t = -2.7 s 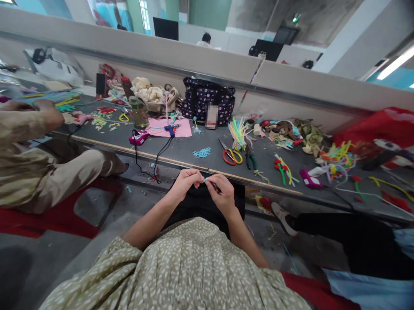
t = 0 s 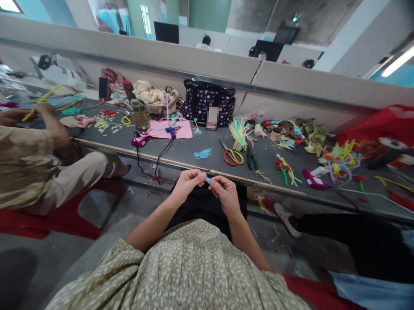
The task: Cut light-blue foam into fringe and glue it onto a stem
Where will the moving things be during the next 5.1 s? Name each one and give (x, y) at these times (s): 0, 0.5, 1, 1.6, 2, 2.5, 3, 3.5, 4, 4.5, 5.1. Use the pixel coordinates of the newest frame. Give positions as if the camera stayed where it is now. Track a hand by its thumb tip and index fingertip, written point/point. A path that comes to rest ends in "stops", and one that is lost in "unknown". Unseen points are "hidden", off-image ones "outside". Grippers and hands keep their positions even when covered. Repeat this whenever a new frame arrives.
light-blue pipe-cleaner stem with rolled tip: (208, 181) (209, 181) (212, 179) (203, 172) (203, 177) (210, 165) (211, 161) (210, 156) (201, 157) stops
left hand: (206, 173)/(203, 182) (207, 176)/(204, 183) (211, 179)/(210, 179) (198, 155)/(198, 154) (209, 165)/(208, 158) (212, 166)/(208, 168) (212, 160)/(210, 164) (212, 158)/(209, 159) (209, 149)/(207, 148) (209, 155)/(206, 157) (211, 144)/(208, 148)
right hand: (211, 181)/(211, 184) (212, 180)/(210, 184) (214, 177)/(212, 181) (209, 181)/(206, 184) (217, 167)/(214, 166) (212, 162)/(211, 164) (214, 157)/(213, 160) (212, 152)/(212, 155) (213, 145)/(211, 147) (216, 140)/(215, 144) (211, 141)/(209, 144)

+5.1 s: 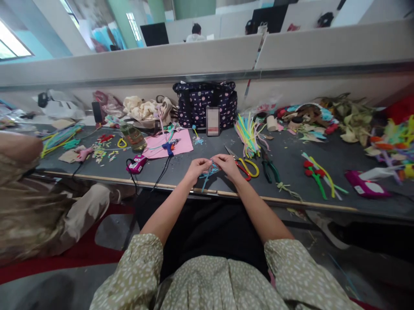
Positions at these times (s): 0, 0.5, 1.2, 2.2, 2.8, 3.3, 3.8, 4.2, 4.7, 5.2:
light-blue pipe-cleaner stem with rolled tip: (207, 177) (189, 174) (169, 182) (201, 150) (200, 149) (197, 147) stops
long light-blue pipe cleaner: hidden hidden hidden hidden hidden hidden hidden (252, 116) (253, 112) (265, 68)
left hand: (213, 162)/(212, 165) (193, 160)/(192, 163) (174, 168)/(173, 171) (205, 137)/(203, 139) (203, 138)/(202, 139) (197, 136)/(198, 138) stops
right hand: (213, 158)/(211, 161) (215, 154)/(213, 156) (216, 158)/(213, 159) (206, 164)/(202, 166) (214, 152)/(212, 154) (246, 124)/(246, 125) (245, 121)/(250, 120) (248, 114)/(252, 114) (255, 100)/(256, 105) (275, 49)/(271, 50)

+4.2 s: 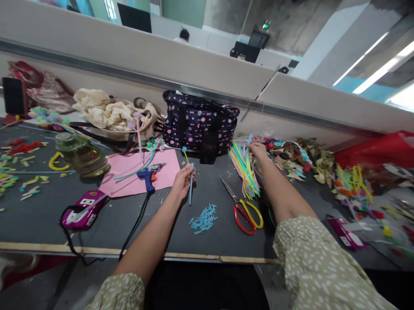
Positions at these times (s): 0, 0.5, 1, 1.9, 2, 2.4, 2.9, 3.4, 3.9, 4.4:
light-blue pipe-cleaner stem with rolled tip: (191, 183) (191, 184) (192, 183) (199, 188) (200, 188) (201, 185) (198, 183) (192, 183) (189, 183) (189, 181)
long light-blue pipe cleaner: (249, 146) (254, 145) (286, 109) (228, 187) (229, 188) (228, 181) (234, 179) (243, 190) (229, 164) (233, 166)
left hand: (194, 168)/(193, 169) (194, 169)/(192, 170) (194, 168)/(193, 169) (209, 179)/(205, 180) (210, 180)/(206, 181) (208, 178)/(206, 176) (205, 176)/(202, 173) (197, 170)/(196, 172) (189, 168)/(192, 168) (190, 167)/(193, 168)
right hand: (246, 145)/(248, 144) (259, 134)/(258, 139) (307, 95)/(296, 93) (220, 180)/(216, 179) (221, 180)/(218, 181) (226, 179)/(222, 177) (233, 180)/(228, 176) (243, 191)/(243, 186) (229, 178)/(221, 172) (233, 184)/(227, 178)

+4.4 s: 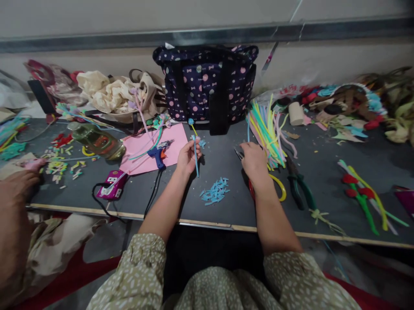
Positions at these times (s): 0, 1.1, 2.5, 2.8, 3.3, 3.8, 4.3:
light-blue pipe-cleaner stem with rolled tip: (195, 156) (198, 159) (173, 154) (90, 211) (0, 277) (63, 252) (156, 208)
blue hot glue gun: (157, 153) (157, 153) (157, 153) (158, 156) (166, 143) (188, 139) (284, 150)
left hand: (195, 142)/(197, 142) (202, 144)/(202, 144) (169, 134)/(173, 141) (76, 189)/(86, 196) outside (45, 229)/(62, 231) (156, 188)/(160, 192)
right hand: (248, 155)/(240, 149) (224, 153)/(218, 153) (185, 159)/(183, 155) (151, 167)/(159, 158) (155, 156)/(159, 146) (166, 158)/(173, 151) (259, 156)/(262, 156)

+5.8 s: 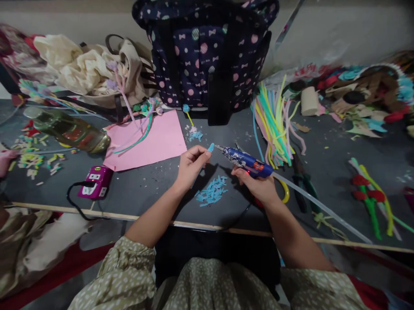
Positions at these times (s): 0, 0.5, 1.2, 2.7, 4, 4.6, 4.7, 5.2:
light-blue pipe-cleaner stem with rolled tip: (204, 160) (204, 170) (205, 160) (204, 158) (191, 160) stops
blue hot glue gun: (247, 161) (247, 165) (244, 168) (239, 170) (223, 169) (234, 165) (233, 165) (219, 173)
left hand: (211, 153)/(209, 157) (213, 155)/(213, 154) (211, 154)/(211, 155) (211, 154)/(210, 156) (195, 143)/(193, 146) (201, 145)/(199, 148) (199, 144)/(198, 147) (196, 142)/(195, 146)
right hand: (234, 171)/(236, 168) (233, 173)/(236, 169) (232, 174)/(236, 171) (229, 176)/(235, 176) (224, 178)/(227, 174) (225, 173)/(228, 171) (225, 174)/(229, 171) (220, 180)/(221, 176)

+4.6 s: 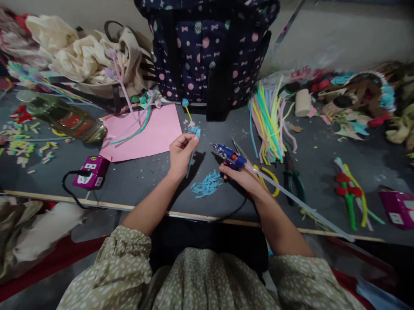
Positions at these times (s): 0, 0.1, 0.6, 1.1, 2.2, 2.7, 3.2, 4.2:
light-blue pipe-cleaner stem with rolled tip: (192, 154) (191, 154) (190, 154) (192, 154) (209, 171) (208, 172) (208, 173) (201, 165)
blue hot glue gun: (230, 157) (229, 157) (216, 165) (230, 158) (245, 149) (241, 151) (239, 152) (249, 148)
small light-blue fringe piece: hidden hidden hidden hidden (226, 160) (225, 162) (224, 164) (219, 148)
left hand: (199, 138)/(197, 141) (197, 137)/(196, 140) (194, 135)/(193, 138) (197, 137)/(196, 140) (221, 164)/(218, 166) (221, 165)/(218, 168) (220, 166)/(217, 169) (215, 154)/(212, 156)
right hand: (220, 166)/(224, 165) (221, 167)/(224, 164) (216, 173)/(217, 169) (221, 165)/(224, 162) (228, 159)/(230, 158) (228, 160)/(230, 157) (228, 161)/(230, 158) (234, 155)/(235, 153)

